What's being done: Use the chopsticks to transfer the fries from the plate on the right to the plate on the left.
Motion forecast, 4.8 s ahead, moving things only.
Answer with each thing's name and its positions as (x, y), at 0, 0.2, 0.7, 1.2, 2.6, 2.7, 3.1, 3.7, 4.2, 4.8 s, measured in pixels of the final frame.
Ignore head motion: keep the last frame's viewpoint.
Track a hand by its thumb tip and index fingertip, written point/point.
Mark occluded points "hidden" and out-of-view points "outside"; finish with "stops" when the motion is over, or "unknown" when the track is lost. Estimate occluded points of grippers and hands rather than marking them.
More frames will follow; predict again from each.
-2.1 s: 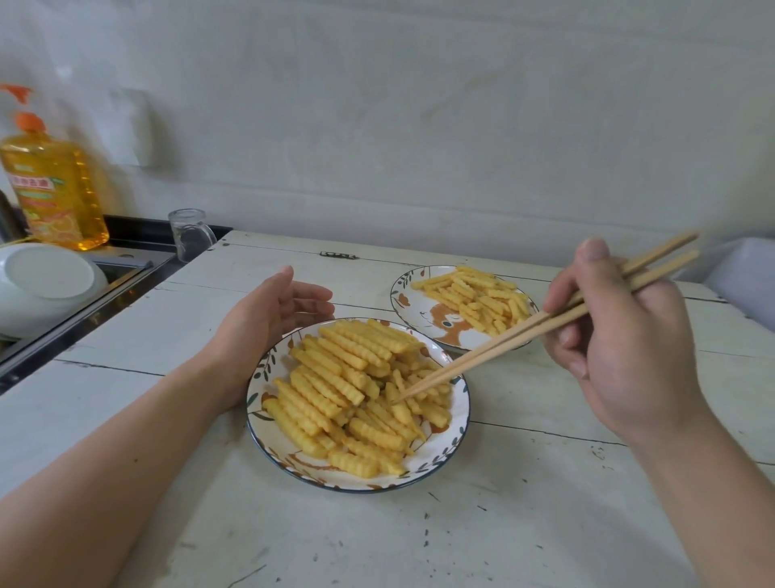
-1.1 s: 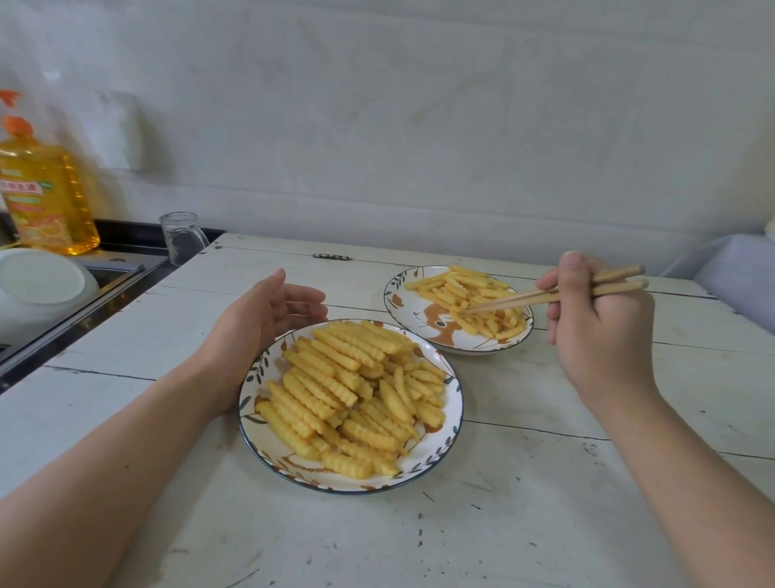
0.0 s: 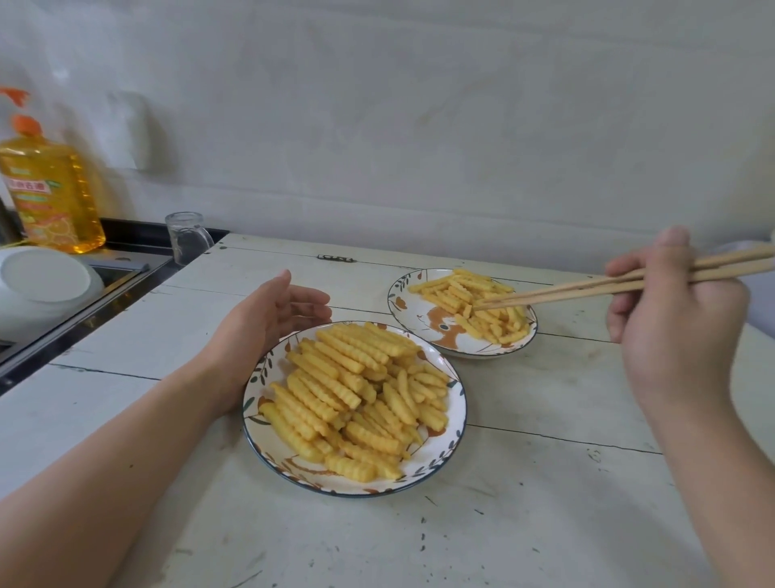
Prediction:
pair of wooden chopsticks: (630, 281) (580, 298) (584, 300) (545, 332) (581, 302) (585, 303) (583, 310) (573, 317) (562, 301) (601, 285)
crinkle-cut fry: hidden (463, 320) (457, 321) (373, 419) hidden hidden hidden hidden hidden hidden
crinkle-cut fry: hidden hidden hidden hidden (480, 329) (483, 329) (404, 368) hidden hidden hidden
right hand: (679, 226)/(615, 276) (617, 244)/(564, 289) (633, 242)/(575, 296) (602, 238)/(541, 320) (611, 246)/(567, 295) (616, 246)/(569, 298) (692, 209)/(623, 286) (645, 222)/(604, 298) (581, 256)/(542, 296) (668, 228)/(598, 281)

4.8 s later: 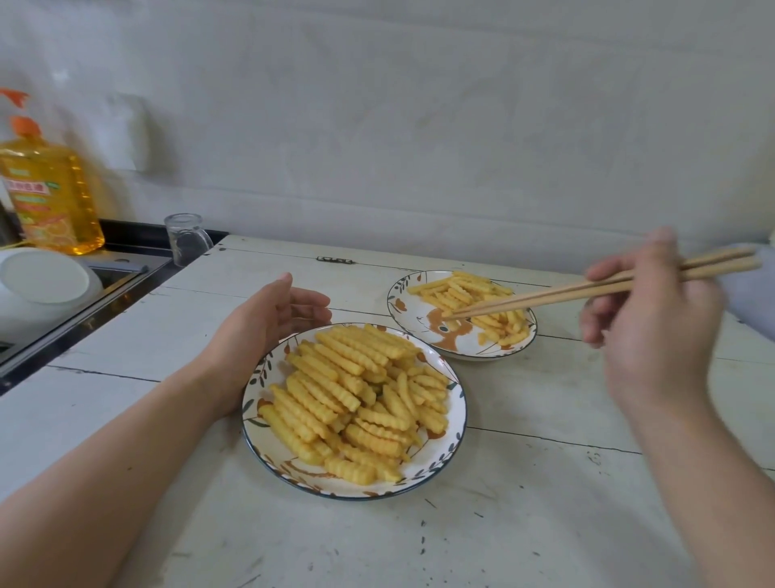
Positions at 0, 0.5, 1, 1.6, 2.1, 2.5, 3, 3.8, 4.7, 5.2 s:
pair of wooden chopsticks: (601, 287) (575, 302) (638, 287) (597, 293) (580, 313) (556, 319) (568, 300) (524, 307) (617, 272) (620, 289)
crinkle-cut fry: hidden hidden hidden (485, 309) (395, 399) (380, 404) hidden hidden hidden hidden
right hand: (667, 231)/(598, 284) (623, 232)/(568, 292) (666, 241)/(622, 276) (637, 240)/(587, 282) (642, 224)/(596, 296) (614, 233)/(565, 305) (593, 252)/(555, 298) (533, 260)/(509, 317) (653, 224)/(610, 264) (647, 242)/(604, 276)

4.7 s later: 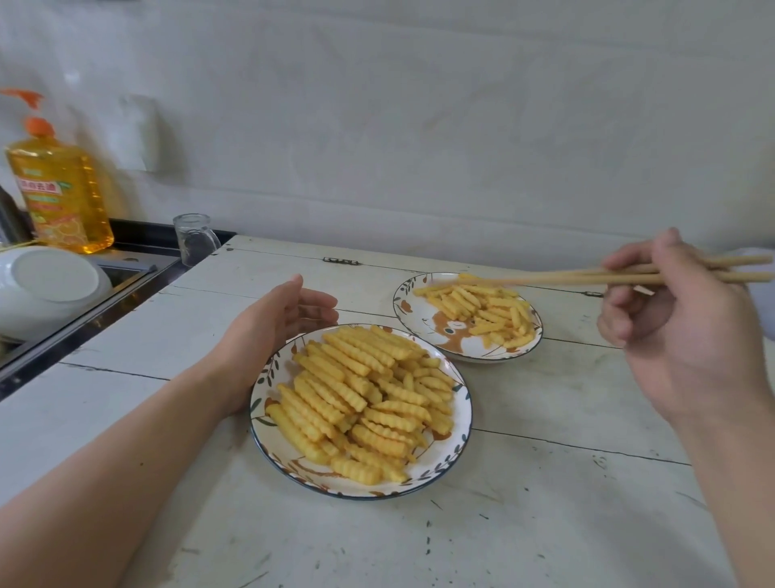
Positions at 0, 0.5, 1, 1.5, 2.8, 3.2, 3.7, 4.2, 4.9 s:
pair of wooden chopsticks: (625, 276) (627, 293) (604, 290) (588, 315) (624, 296) (532, 344) (623, 298) (587, 300) (518, 295)
crinkle-cut fry: hidden hidden (494, 290) (405, 379) (404, 398) stops
crinkle-cut fry: hidden hidden hidden hidden (454, 303) (366, 443) hidden hidden hidden
crinkle-cut fry: hidden hidden hidden hidden hidden hidden hidden (484, 324) (373, 439)
right hand: (662, 228)/(618, 268) (655, 246)/(612, 280) (651, 244)/(596, 278) (675, 220)/(598, 294) (708, 245)/(635, 284) (600, 243)/(552, 313) (679, 257)/(628, 289) (628, 259)/(585, 292) (518, 219)/(520, 277)

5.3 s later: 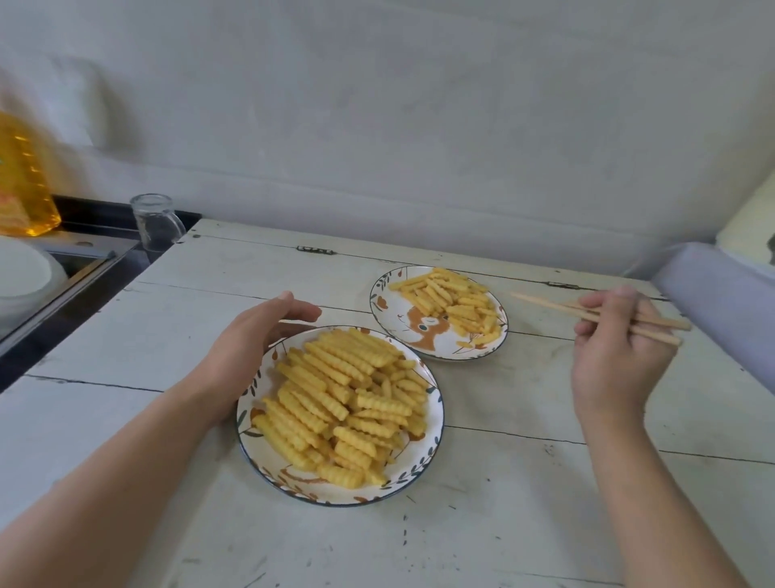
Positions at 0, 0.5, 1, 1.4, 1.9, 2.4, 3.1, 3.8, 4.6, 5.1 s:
pair of wooden chopsticks: (599, 315) (583, 319) (504, 362) (535, 321) (589, 318) (581, 317) (605, 318) (570, 324) (568, 334) (573, 309)
crinkle-cut fry: hidden (492, 316) (348, 440) (335, 453) stops
crinkle-cut fry: hidden hidden hidden hidden hidden hidden hidden (460, 328) (416, 383) hidden
left hand: (286, 295)/(320, 315) (286, 296)/(320, 323) (286, 294)/(320, 318) (286, 294)/(321, 320) (285, 296)/(321, 319) (285, 294)/(321, 320) (288, 296)/(320, 321) (284, 297)/(320, 320) (278, 286)/(311, 309) (272, 283)/(307, 307)
right hand: (630, 277)/(590, 297) (619, 285)/(572, 312) (548, 288)/(538, 342) (574, 273)/(558, 310) (613, 285)/(575, 304) (636, 277)/(582, 309) (643, 287)/(604, 309) (612, 287)/(575, 311) (619, 272)/(580, 327) (596, 262)/(565, 297)

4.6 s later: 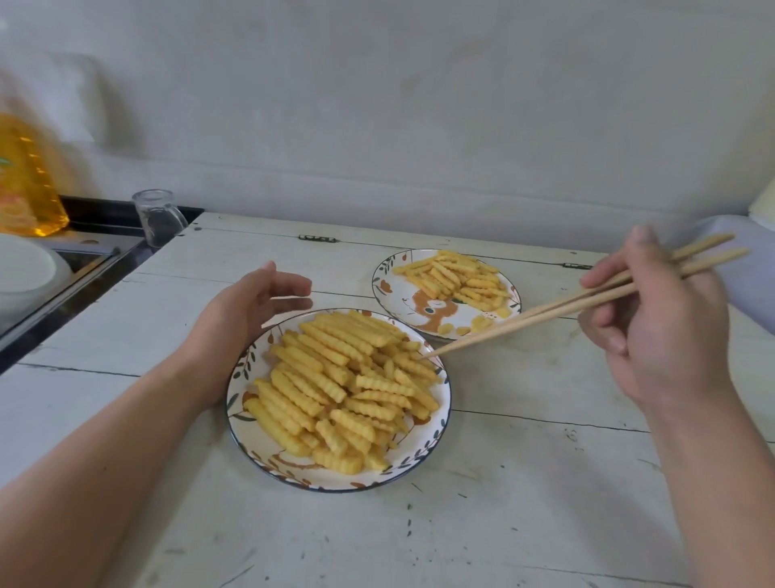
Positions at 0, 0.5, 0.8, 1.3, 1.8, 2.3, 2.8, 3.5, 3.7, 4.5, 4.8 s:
pair of wooden chopsticks: (586, 298) (591, 275) (561, 283) (573, 283) (585, 289) (569, 288) (605, 283) (560, 292) (618, 276) (569, 295) (640, 267)
short crinkle-cut fry: (446, 329) (446, 329) (449, 331) (412, 338) hidden hidden hidden hidden hidden hidden hidden
short crinkle-cut fry: hidden hidden hidden hidden (470, 329) (402, 341) hidden hidden hidden hidden hidden
short crinkle-cut fry: hidden hidden hidden hidden hidden hidden (483, 325) (403, 345) hidden hidden hidden
short crinkle-cut fry: hidden hidden hidden hidden hidden hidden hidden (477, 331) (477, 331) (393, 356) hidden
left hand: (271, 266)/(308, 291) (266, 264)/(304, 289) (254, 256)/(298, 281) (265, 260)/(307, 286) (266, 261)/(308, 288) (268, 261)/(310, 288) (270, 261)/(308, 288) (268, 264)/(309, 288) (269, 263)/(309, 288) (268, 262)/(310, 289) (274, 265)/(314, 290)
right hand: (642, 225)/(600, 286) (616, 221)/(582, 260) (603, 225)/(564, 268) (642, 215)/(604, 268) (632, 234)/(596, 275) (652, 218)/(609, 268) (644, 229)/(600, 268) (625, 221)/(587, 277) (666, 217)/(625, 262) (661, 212)/(601, 278) (702, 208)/(645, 257)

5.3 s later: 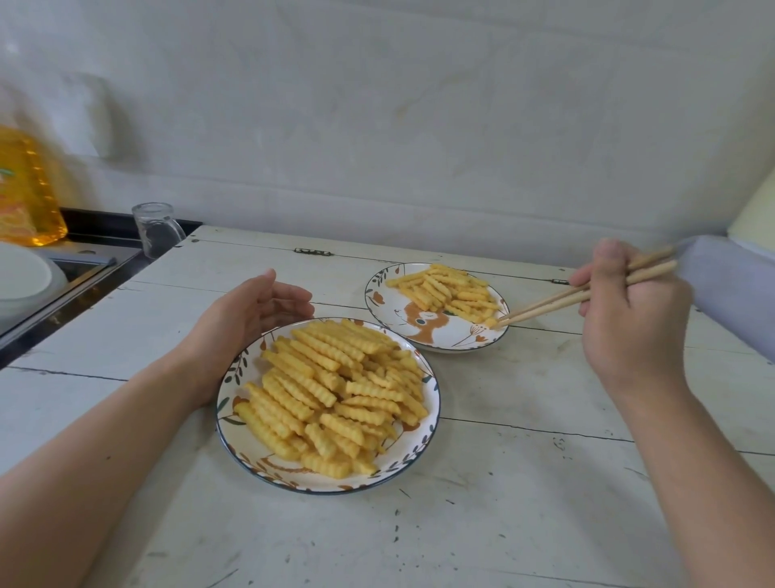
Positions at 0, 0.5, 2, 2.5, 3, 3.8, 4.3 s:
pair of wooden chopsticks: (586, 291) (576, 288) (585, 283) (570, 297) (577, 283) (558, 290) (543, 284)
short crinkle-cut fry: (492, 324) (408, 341) hidden hidden hidden hidden hidden
right hand: (618, 238)/(574, 281) (651, 221)/(604, 274) (651, 228)/(602, 273) (600, 249)/(561, 285) (659, 232)/(591, 277) (591, 250)/(554, 281) (596, 240)/(542, 278)

